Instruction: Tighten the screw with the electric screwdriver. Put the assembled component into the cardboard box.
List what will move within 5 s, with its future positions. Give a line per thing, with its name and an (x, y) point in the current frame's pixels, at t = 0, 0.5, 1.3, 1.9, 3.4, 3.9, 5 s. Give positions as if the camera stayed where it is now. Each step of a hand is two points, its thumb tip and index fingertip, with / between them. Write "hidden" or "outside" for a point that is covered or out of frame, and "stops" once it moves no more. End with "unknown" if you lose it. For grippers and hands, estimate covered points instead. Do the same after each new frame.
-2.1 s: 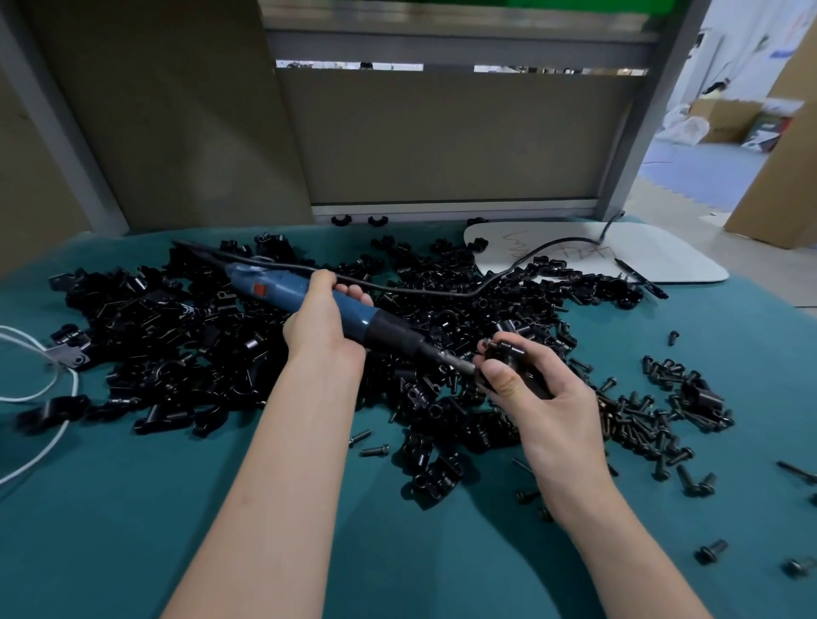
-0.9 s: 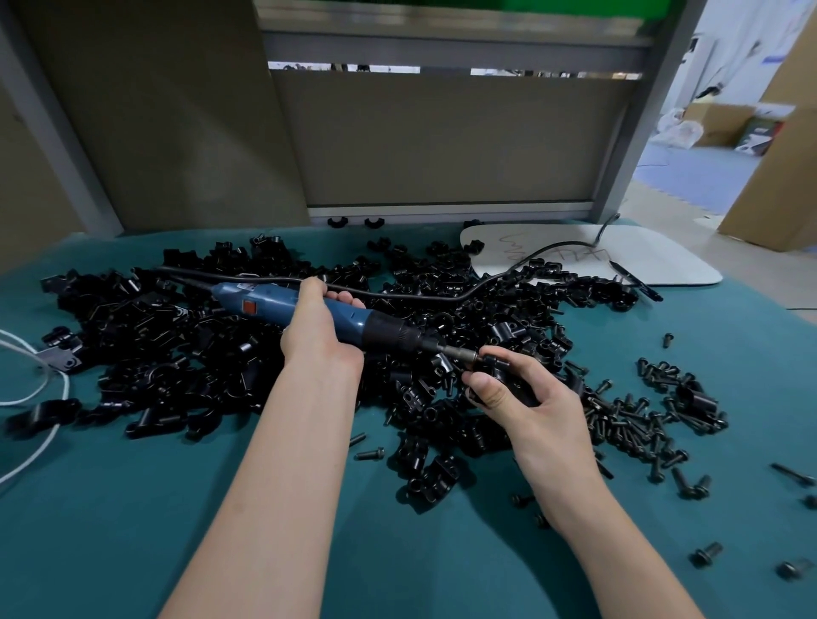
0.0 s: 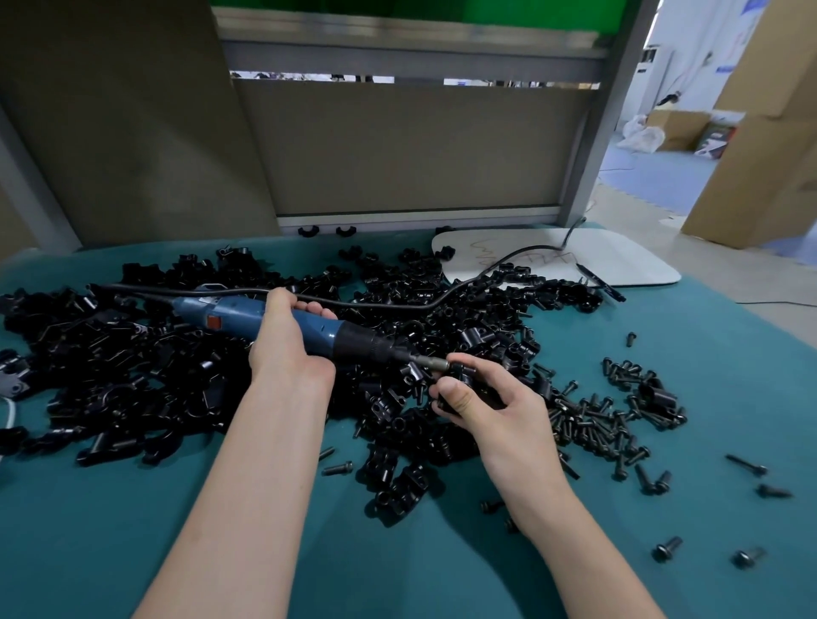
blue electric screwdriver: (299, 329) (299, 332) (297, 351) stops
black plastic clamp assembly: (472, 383) (473, 384) (471, 397) outside hidden hidden hidden
left hand: (309, 293)/(300, 302) (312, 300)/(301, 307) (378, 290)/(380, 270) outside (370, 474)/(334, 406) (327, 415)/(323, 396) (4, 444)/(10, 397)
right hand: (443, 380)/(442, 349) (435, 384)/(442, 364) (485, 357)/(460, 350) outside (389, 439)/(414, 384) (395, 416)/(399, 383) (150, 422)/(173, 411)

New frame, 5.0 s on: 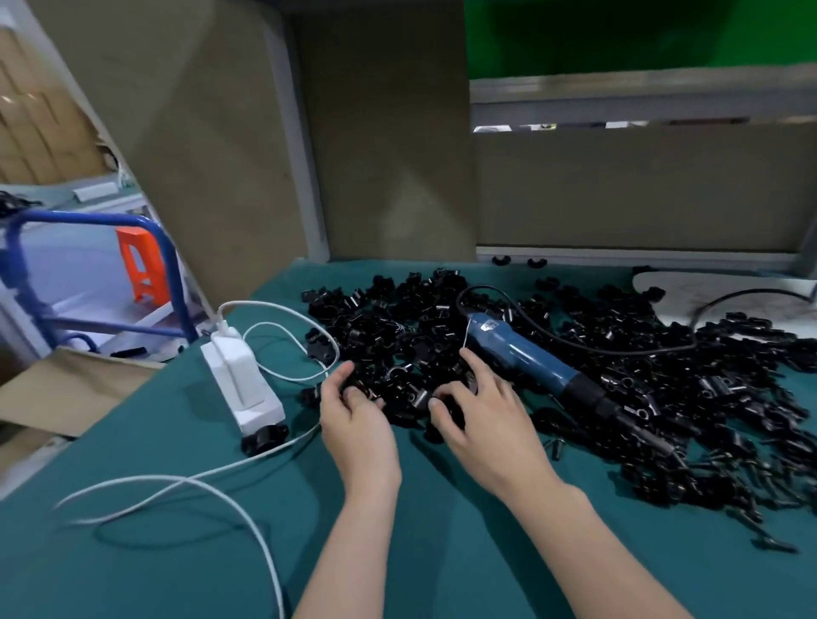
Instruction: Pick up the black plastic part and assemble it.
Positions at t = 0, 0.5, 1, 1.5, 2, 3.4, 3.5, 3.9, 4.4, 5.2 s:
small black plastic clamp piece: (355, 387) (328, 396) (327, 391) (330, 381) (373, 371) (575, 435) (578, 436) (601, 436) (606, 435) (612, 439)
black plastic mount body: hidden hidden hidden hidden (551, 384) (621, 448) (623, 449) (628, 436) (633, 435) (651, 451)
left hand: (345, 394)/(351, 362) (321, 406)/(319, 378) (326, 393)/(324, 376) (333, 381)/(338, 366) (379, 362)/(380, 343) (572, 445)/(573, 417) (575, 447)/(575, 418) (601, 455)/(605, 418) (615, 468)/(597, 428) (630, 475)/(603, 435)
right hand: (433, 401)/(434, 397) (390, 432)/(401, 389) (418, 418)/(405, 381) (374, 353)/(383, 335) (544, 343)/(527, 366) (582, 468)/(600, 396) (585, 473)/(588, 418) (629, 445)/(622, 406) (635, 441)/(628, 402) (625, 441)/(600, 417)

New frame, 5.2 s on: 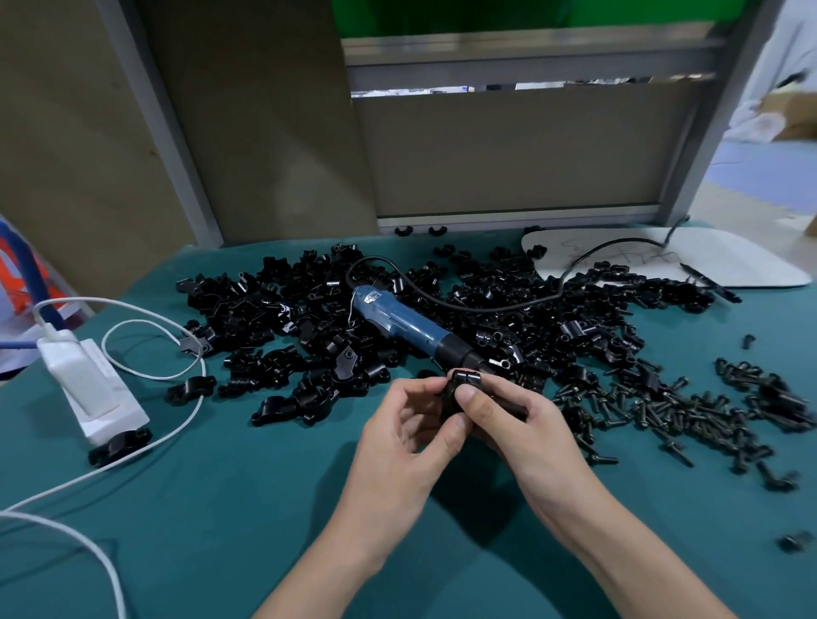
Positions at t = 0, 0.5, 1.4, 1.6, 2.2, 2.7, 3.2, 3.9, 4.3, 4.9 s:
small black plastic clamp piece: (453, 391) (678, 372) (643, 380) (622, 386) (545, 420) (544, 424) stops
black plastic mount body: (485, 396) (700, 380) (663, 388) (644, 394) (583, 429) (584, 435) stops
dark metal screw: hidden hidden hidden (554, 376) (529, 402) (532, 409) stops
left hand: (466, 421)/(450, 388) (503, 410)/(509, 394) (549, 381)/(561, 367) (551, 378)/(557, 375) (514, 406)/(521, 394) (522, 408)/(531, 419) (523, 403)/(533, 428) (528, 415)/(525, 409) (524, 417)/(525, 409) (518, 402)/(528, 442)
right hand: (462, 390)/(444, 372) (706, 364)/(672, 353) (662, 367)/(634, 360) (638, 373)/(607, 364) (554, 420)/(537, 392) (547, 434)/(535, 402) (548, 438)/(536, 404) (544, 440)/(530, 408) stops

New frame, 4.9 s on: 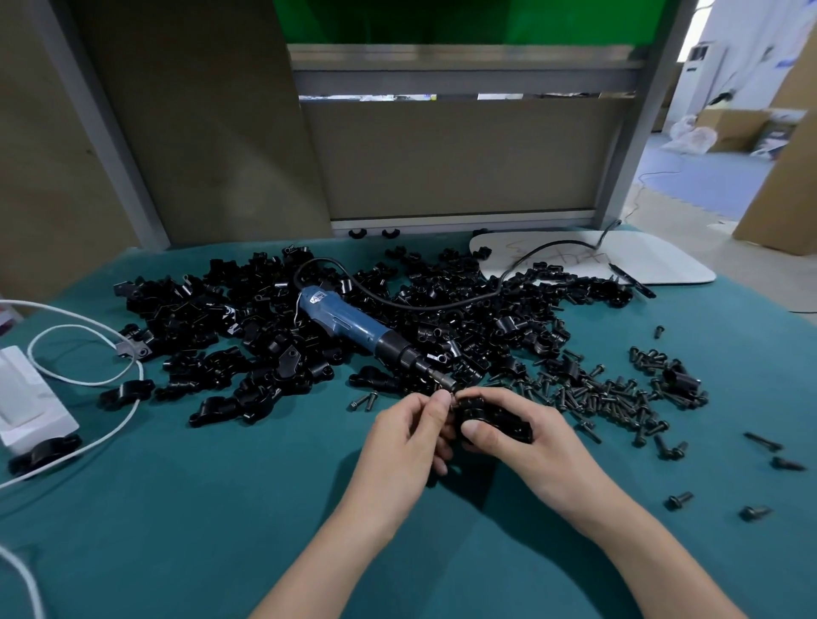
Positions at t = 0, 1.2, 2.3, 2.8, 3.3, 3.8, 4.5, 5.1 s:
small black plastic clamp piece: (463, 412) (461, 414) (519, 380) (608, 358) (520, 386) (503, 392) stops
black plastic mount body: (497, 420) (493, 422) (547, 388) (623, 365) (538, 395) (522, 401) stops
dark metal screw: hidden hidden hidden hidden (483, 389) (487, 403) (486, 408) (490, 410)
left hand: (444, 390)/(455, 427) (446, 406)/(454, 402) (468, 402)/(464, 384) (534, 398)/(524, 381) (477, 394)/(481, 384) (491, 405)/(494, 401) (489, 406)/(490, 410) (489, 413)/(494, 402)
right hand: (465, 425)/(453, 396) (462, 426)/(454, 400) (514, 383)/(507, 360) (633, 346)/(601, 336) (532, 372)/(505, 368) (511, 381)/(490, 373) (505, 387)/(484, 373) (510, 387)/(486, 379)

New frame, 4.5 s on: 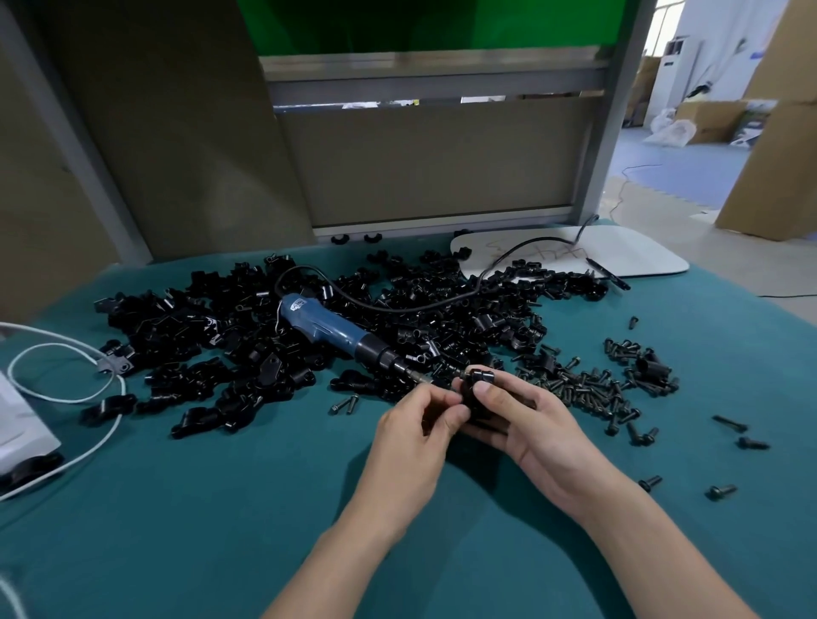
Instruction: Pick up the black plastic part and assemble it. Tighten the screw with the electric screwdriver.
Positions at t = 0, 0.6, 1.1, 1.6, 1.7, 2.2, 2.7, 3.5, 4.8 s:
blue electric screwdriver: (346, 336) (346, 336) (346, 336) (346, 336) (346, 336) (346, 336) (346, 336) (371, 287) (380, 307)
small black plastic clamp piece: (472, 392) (474, 392) (474, 394) (467, 407) (468, 407) (461, 405) (467, 406) (508, 358) (513, 360)
black plastic mount body: (493, 398) (492, 399) (491, 400) (494, 411) (495, 412) (493, 408) (489, 413) (523, 367) (529, 364)
dark metal screw: (461, 405) (464, 407) (463, 403) (458, 424) (460, 426) (454, 419) (459, 425) hidden (502, 365)
left hand: (464, 403)/(465, 406) (464, 410)/(468, 398) (465, 402)/(464, 404) (463, 427)/(459, 431) (463, 432)/(456, 432) (459, 419)/(456, 444) (463, 433)/(459, 437) (377, 269)/(371, 269) (386, 268)/(379, 282)
right hand: (477, 383)/(458, 370) (481, 383)/(460, 376) (480, 383)/(460, 377) (473, 397)/(453, 388) (472, 398)/(452, 392) (469, 401)/(449, 381) (471, 397)/(449, 396) (522, 346)/(504, 340) (523, 350)/(509, 338)

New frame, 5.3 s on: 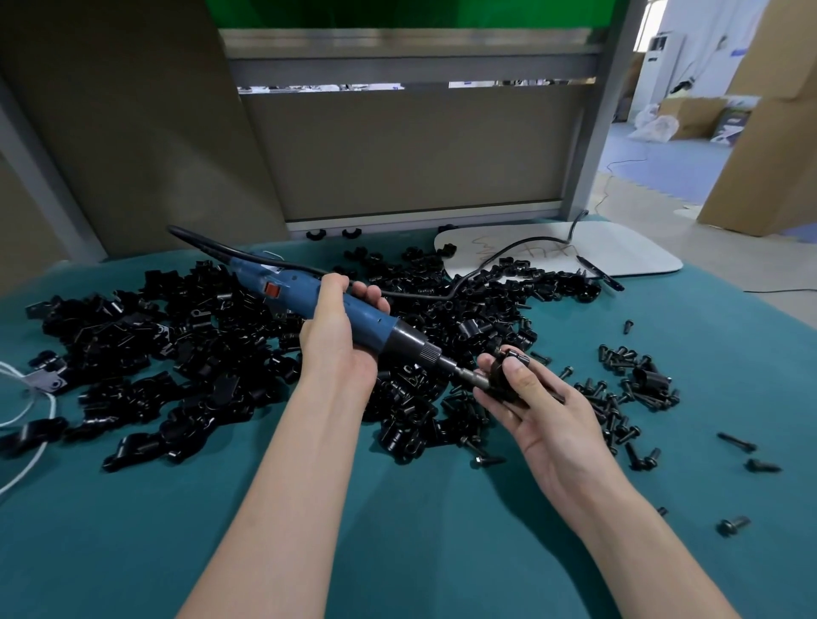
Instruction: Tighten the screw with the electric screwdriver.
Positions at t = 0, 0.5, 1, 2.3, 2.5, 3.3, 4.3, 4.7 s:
blue electric screwdriver: (352, 318) (356, 321) (359, 323) (336, 339) (337, 339) (341, 341) (335, 347) (338, 371)
small black plastic clamp piece: (500, 376) (501, 377) (502, 376) (482, 374) (482, 374) (481, 376) (482, 381) (488, 394)
black plastic mount body: (518, 382) (519, 382) (520, 382) (512, 386) (513, 385) (511, 388) (514, 389) (503, 398)
left hand: (362, 278)/(359, 289) (365, 282)/(359, 293) (369, 285)/(361, 297) (332, 303)/(331, 314) (333, 306)/(332, 317) (337, 307)/(334, 318) (318, 314)/(318, 325) (317, 284)/(306, 275)
right hand: (512, 365)/(494, 352) (512, 366)/(495, 357) (511, 366)/(498, 354) (484, 379)/(478, 346) (482, 379)/(478, 348) (477, 383)/(472, 355) (482, 381)/(474, 355) (511, 374)/(484, 360)

